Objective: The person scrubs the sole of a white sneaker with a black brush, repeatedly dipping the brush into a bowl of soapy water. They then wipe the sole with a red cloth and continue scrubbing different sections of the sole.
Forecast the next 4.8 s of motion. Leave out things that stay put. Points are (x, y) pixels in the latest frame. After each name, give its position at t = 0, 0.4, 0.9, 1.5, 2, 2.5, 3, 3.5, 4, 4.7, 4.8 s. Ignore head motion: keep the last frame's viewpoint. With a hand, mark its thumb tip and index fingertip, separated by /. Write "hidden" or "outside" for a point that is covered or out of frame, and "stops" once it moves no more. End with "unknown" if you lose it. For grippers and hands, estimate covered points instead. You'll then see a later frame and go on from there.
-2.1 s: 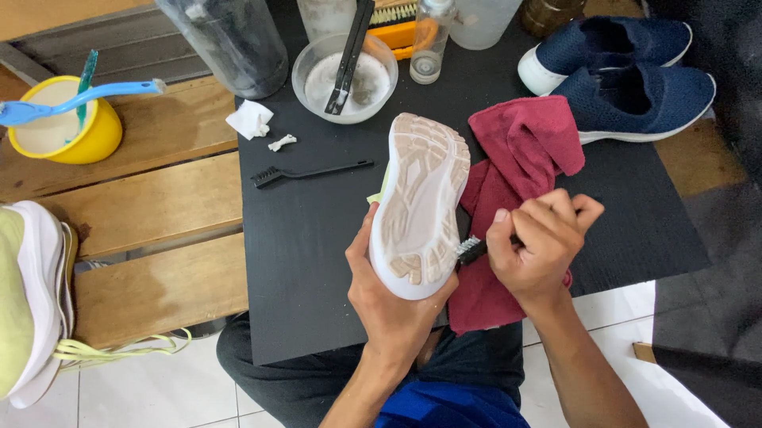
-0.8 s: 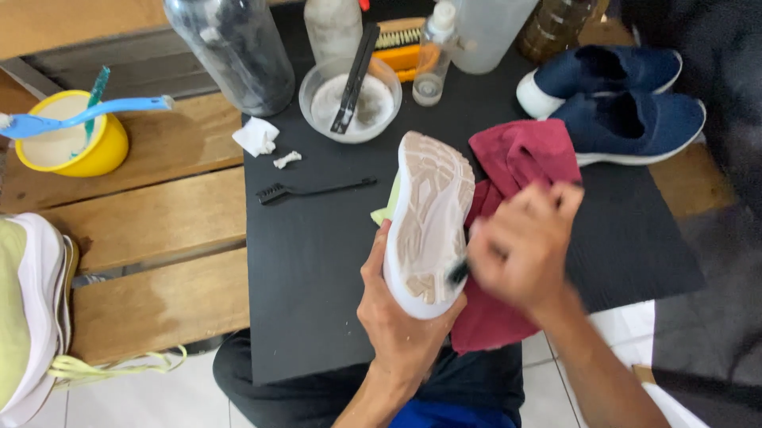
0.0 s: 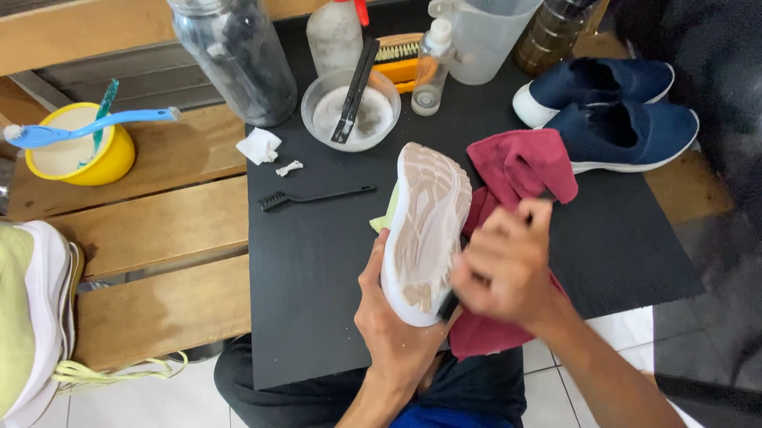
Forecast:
pale green sneaker with white sole: (424, 233) (426, 232) (421, 232) (419, 230) (417, 228) (417, 229) (408, 224) (412, 227) (421, 231) stops
black scrubbing brush with white bristles: (492, 262) (493, 240) (462, 251) (474, 222) (476, 214) (471, 217) (471, 228) (470, 233) (462, 257) (450, 238) (452, 215)
left hand: (465, 296)/(379, 242) (456, 298)/(384, 240) (418, 296)/(386, 239) (442, 299)/(384, 231) (438, 298)/(380, 228) (437, 299)/(379, 229) (431, 294)/(370, 226) (432, 300)/(370, 225) (418, 290)/(381, 231) (448, 303)/(383, 229) (448, 300)/(384, 234)
right hand: (458, 249)/(482, 276) (458, 244)/(477, 266) (427, 256)/(452, 277) (442, 223)/(464, 243) (439, 213)/(468, 233) (436, 221)/(463, 241) (433, 232)/(463, 249) (440, 234)/(464, 255) (432, 267)/(458, 284) (406, 250)/(437, 267) (410, 222)/(441, 237)

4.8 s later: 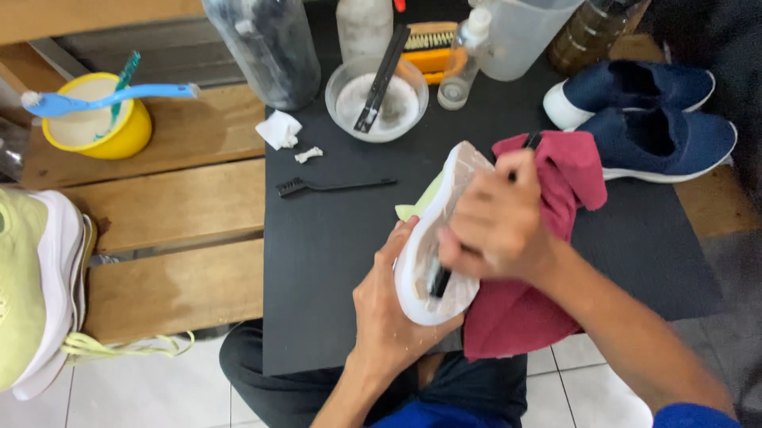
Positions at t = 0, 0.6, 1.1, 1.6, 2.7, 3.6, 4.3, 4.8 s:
pale green sneaker with white sole: (442, 229) (453, 241) (438, 237) (441, 241) (441, 248) (449, 246) (461, 253) (456, 251)
black scrubbing brush with white bristles: (486, 215) (469, 97) (460, 54) (511, 145) (482, 226) (509, 244) (530, 252) (531, 250)
left hand: (468, 301)/(408, 230) (464, 312)/(407, 234) (440, 311)/(393, 223) (451, 314)/(410, 203) (462, 317)/(438, 219) (480, 327)/(434, 225) (488, 329)/(439, 236) (480, 319)/(428, 233)
right hand: (442, 220)/(470, 237) (440, 92)/(459, 114) (414, 70)/(435, 59) (488, 145)/(500, 171) (432, 246)/(452, 258) (451, 237)/(490, 272) (464, 250)/(505, 286) (467, 245)/(498, 283)

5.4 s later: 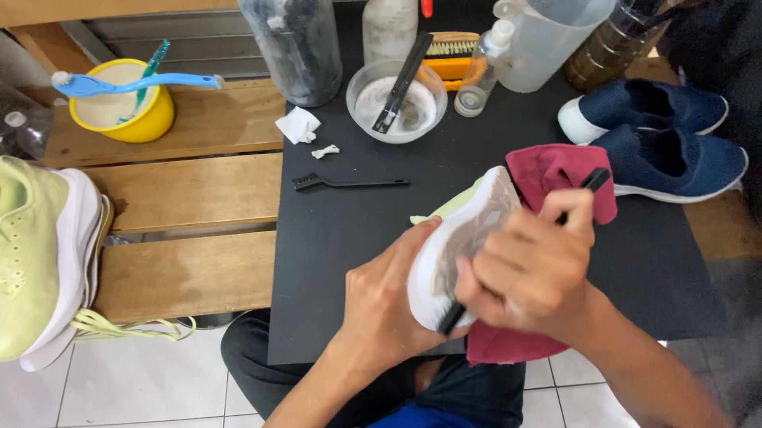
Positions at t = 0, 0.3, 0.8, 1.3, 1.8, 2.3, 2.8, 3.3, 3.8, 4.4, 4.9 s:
black scrubbing brush with white bristles: (524, 252) (516, 274) (503, 241) (501, 236) (502, 242) (498, 253) (513, 256) (508, 257) (517, 238) (522, 272) (532, 269)
left hand: (479, 310)/(434, 224) (451, 285)/(436, 227) (472, 308)/(430, 223) (468, 303)/(430, 221) (465, 299)/(429, 222) (467, 300)/(423, 218) (467, 295)/(430, 225) (480, 307)/(432, 225) (479, 303)/(432, 228) (447, 276)/(438, 223) (451, 280)/(444, 221)
right hand: (464, 248)/(499, 285) (458, 269)/(492, 307) (463, 233)/(498, 269) (461, 227)/(494, 263) (462, 230)/(496, 268) (457, 243)/(488, 274) (462, 249)/(499, 285) (450, 254)/(487, 285) (469, 230)/(495, 267) (451, 274)/(496, 307) (458, 273)/(500, 309)

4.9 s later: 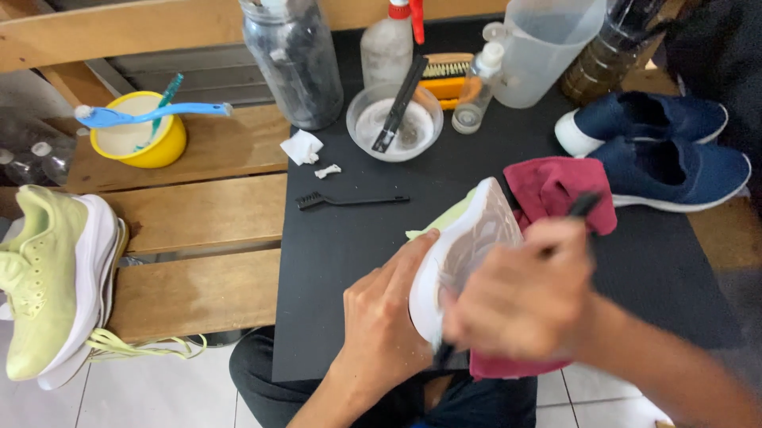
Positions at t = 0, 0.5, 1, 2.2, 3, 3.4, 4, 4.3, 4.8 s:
pale green sneaker with white sole: (461, 252) (470, 258) (466, 267) (451, 256) (461, 262) (461, 268) (469, 272) (479, 274) (497, 278)
black scrubbing brush with white bristles: (514, 281) (533, 285) (558, 245) (581, 269) (541, 320) (550, 280) (554, 331) (554, 368) (622, 308)
left hand: (443, 294)/(433, 236) (425, 316)/(446, 242) (479, 307)/(451, 251) (478, 314)/(402, 243) (455, 307)/(403, 254) (484, 323)/(407, 263) (466, 332)/(408, 261) (487, 321)/(418, 259) (527, 335)/(458, 261)
right hand: (443, 287)/(487, 321) (459, 302)/(476, 325) (472, 259)/(518, 295) (528, 247)/(552, 297) (513, 286)/(528, 340) (549, 253)/(549, 305) (541, 303)/(541, 355) (521, 345)/(532, 381) (552, 274)/(580, 329)

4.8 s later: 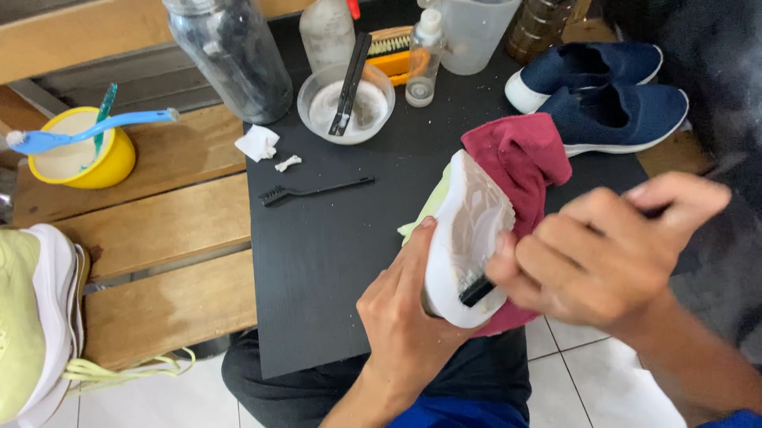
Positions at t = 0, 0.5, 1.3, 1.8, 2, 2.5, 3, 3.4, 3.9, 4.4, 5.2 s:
pale green sneaker with white sole: (466, 237) (465, 228) (439, 242) (434, 232) (440, 234) (468, 237) (473, 240) (471, 240) (474, 233) (472, 230) (462, 234)
black scrubbing brush with white bristles: (577, 241) (564, 240) (419, 74) (427, 57) (438, 69) (543, 219) (551, 265) (551, 243) (557, 259) (533, 277) (570, 210)
left hand: (501, 286)/(425, 225) (490, 276)/(449, 220) (460, 302)/(399, 229) (451, 303)/(401, 220) (459, 303)/(412, 217) (474, 283)/(464, 235) (441, 300)/(477, 259) (436, 296)/(473, 252) (450, 296)/(472, 250) (446, 282)/(466, 242) (475, 280)/(451, 231)
right hand: (510, 220)/(543, 269) (487, 239)/(517, 271) (379, 90)/(390, 81) (372, 73)/(393, 59) (404, 66)/(412, 57) (510, 192)/(542, 230) (517, 232)/(550, 273) (514, 217)/(535, 252) (495, 262)/(521, 296) (473, 279)/(506, 306) (499, 207)/(537, 252)

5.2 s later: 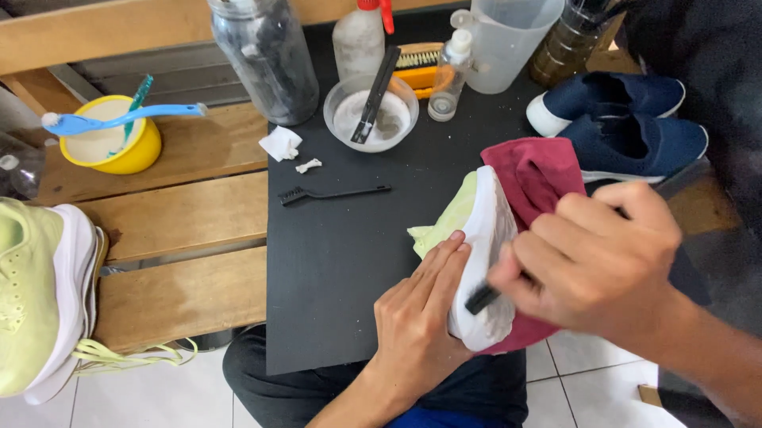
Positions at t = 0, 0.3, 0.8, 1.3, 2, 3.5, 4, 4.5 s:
pale green sneaker with white sole: (475, 250) (475, 244) (474, 251) (472, 250) (469, 248) (452, 248) (450, 251) (459, 258)
black scrubbing brush with white bristles: (586, 235) (548, 285) (536, 299) (562, 256) (563, 254) (525, 311) (520, 301) (532, 277)
left hand: (485, 296)/(465, 247) (439, 294)/(462, 250) (459, 288)/(453, 242) (496, 307)/(441, 239) (480, 309)/(423, 234) (467, 293)/(396, 241) (470, 313)/(389, 245) (488, 322)/(408, 252)
right hand: (517, 227)/(550, 274) (481, 327)/(489, 319) (473, 323)/(506, 335) (512, 266)/(522, 300) (510, 256)/(540, 284) (506, 293)/(522, 324) (500, 273)/(526, 313) (513, 254)/(531, 296)

